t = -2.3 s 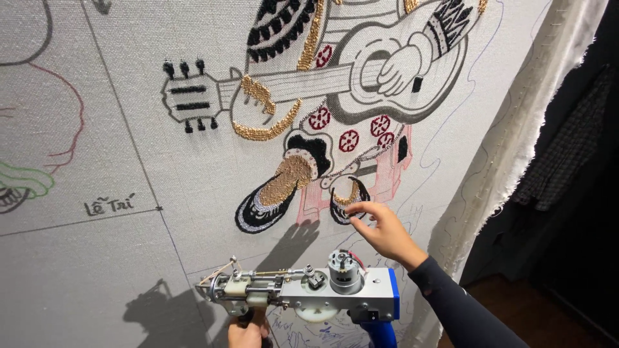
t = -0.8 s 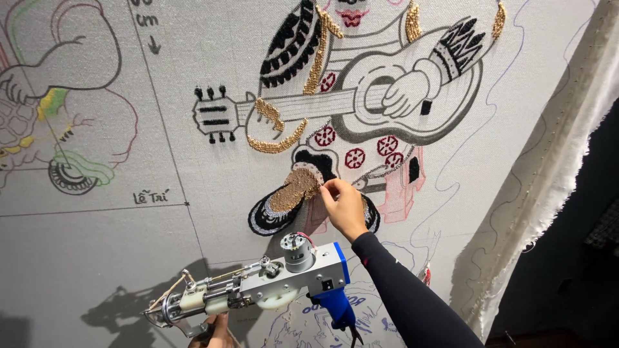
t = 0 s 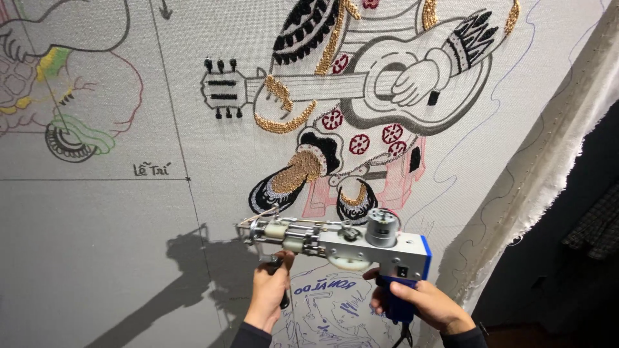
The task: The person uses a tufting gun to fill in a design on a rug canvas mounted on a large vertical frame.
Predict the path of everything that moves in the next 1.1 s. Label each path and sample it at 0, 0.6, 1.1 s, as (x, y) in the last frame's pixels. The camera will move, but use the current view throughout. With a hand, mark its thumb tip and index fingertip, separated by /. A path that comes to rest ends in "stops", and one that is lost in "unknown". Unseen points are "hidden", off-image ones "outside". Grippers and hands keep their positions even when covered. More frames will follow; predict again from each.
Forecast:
silver and blue tufting gun: (348, 249) (415, 251) (416, 246)
left hand: (288, 256)/(292, 258) (355, 232)/(358, 230) (354, 221)/(352, 215)
right hand: (398, 281)/(371, 274) (426, 292)/(419, 289) (424, 288)/(421, 283)

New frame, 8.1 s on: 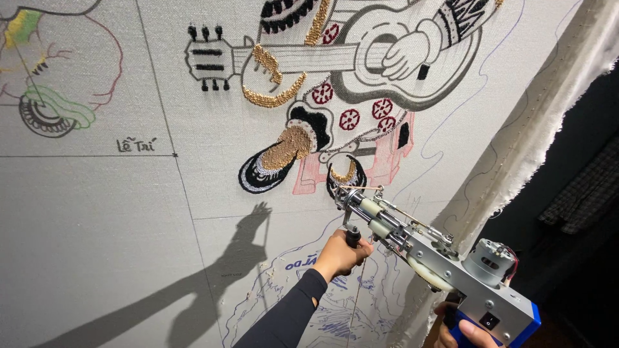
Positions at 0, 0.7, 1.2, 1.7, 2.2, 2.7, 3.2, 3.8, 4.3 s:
silver and blue tufting gun: (440, 268) (422, 260) (357, 232) (166, 197) (215, 231) (241, 227) (311, 226) (377, 234) (352, 237)
beige yarn strand: (359, 293) (359, 293) (313, 285) (353, 225) (417, 128) (255, 324) (316, 259) stops
left hand: (374, 247)/(367, 250) (353, 240)/(355, 238) (298, 233)/(298, 232) (144, 220)/(146, 225) (186, 249)/(186, 256) (202, 241)/(201, 250) (262, 231)/(264, 233) (321, 224)/(320, 226) (300, 233)/(298, 239)
right hand: (490, 309)/(441, 305) (482, 329)/(424, 291) (329, 326)/(340, 330) unknown

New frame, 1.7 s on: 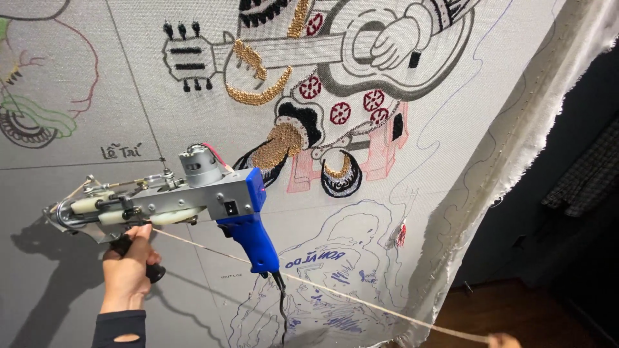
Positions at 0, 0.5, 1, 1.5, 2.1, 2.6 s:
silver and blue tufting gun: (169, 204) (218, 236) (244, 231) (312, 226) (378, 232) (354, 236)
beige yarn strand: (354, 224) (412, 126) (260, 326) (318, 259) stops
left hand: (148, 227)/(150, 232) (191, 254)/(190, 261) (206, 246)/(205, 254) (265, 234)/(266, 236) (323, 225)/(323, 226) (303, 234)/(301, 240)

